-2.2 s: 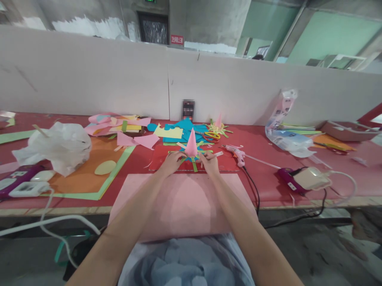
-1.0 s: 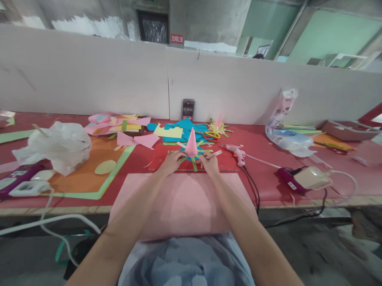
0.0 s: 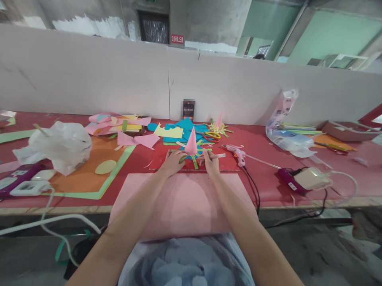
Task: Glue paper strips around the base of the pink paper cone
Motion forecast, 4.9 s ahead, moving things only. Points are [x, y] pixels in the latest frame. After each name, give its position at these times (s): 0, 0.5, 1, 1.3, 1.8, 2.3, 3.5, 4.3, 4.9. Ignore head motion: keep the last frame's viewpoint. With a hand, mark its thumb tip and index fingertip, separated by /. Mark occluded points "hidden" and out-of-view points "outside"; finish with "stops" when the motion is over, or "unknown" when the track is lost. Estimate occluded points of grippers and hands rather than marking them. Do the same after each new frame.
slim pale pink pen-like tool: [217, 156] [216, 156] [215, 155] [214, 155] [214, 154] [221, 158] [219, 157] [211, 159] [209, 160]
right hand: [204, 149]/[202, 157] [200, 151]/[201, 158] [200, 153]/[202, 161] [199, 154]/[202, 161] [199, 155]/[202, 162] [209, 149]/[207, 154] [202, 151]/[200, 157] [194, 156]/[200, 163] [193, 158]/[197, 165]

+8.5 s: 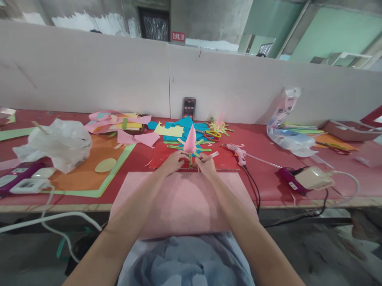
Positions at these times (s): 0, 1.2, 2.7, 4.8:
slim pale pink pen-like tool: [211, 156] [211, 156] [211, 156] [203, 164]
left hand: [181, 161]/[190, 161] [181, 161]/[190, 161] [182, 161]/[191, 161] [171, 150]/[174, 147]
right hand: [196, 158]/[199, 163] [195, 156]/[199, 163] [195, 156]/[199, 163] [203, 156]/[200, 154]

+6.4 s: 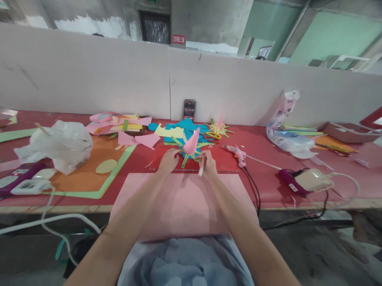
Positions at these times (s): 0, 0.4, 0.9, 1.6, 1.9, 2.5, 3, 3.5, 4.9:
slim pale pink pen-like tool: [202, 167] [201, 167] [203, 167] [221, 161] [211, 158] [210, 160] [211, 158] [211, 156] [216, 156]
left hand: [176, 155]/[183, 150] [177, 157]/[183, 153] [175, 151]/[179, 148] [186, 158]/[192, 154] stops
right hand: [201, 157]/[199, 155] [200, 161]/[199, 158] [202, 159]/[201, 158] [212, 149]/[203, 152] [205, 150]/[201, 152] [203, 151]/[200, 152] [198, 153]/[198, 159] [199, 153]/[199, 158] [208, 150]/[204, 151]

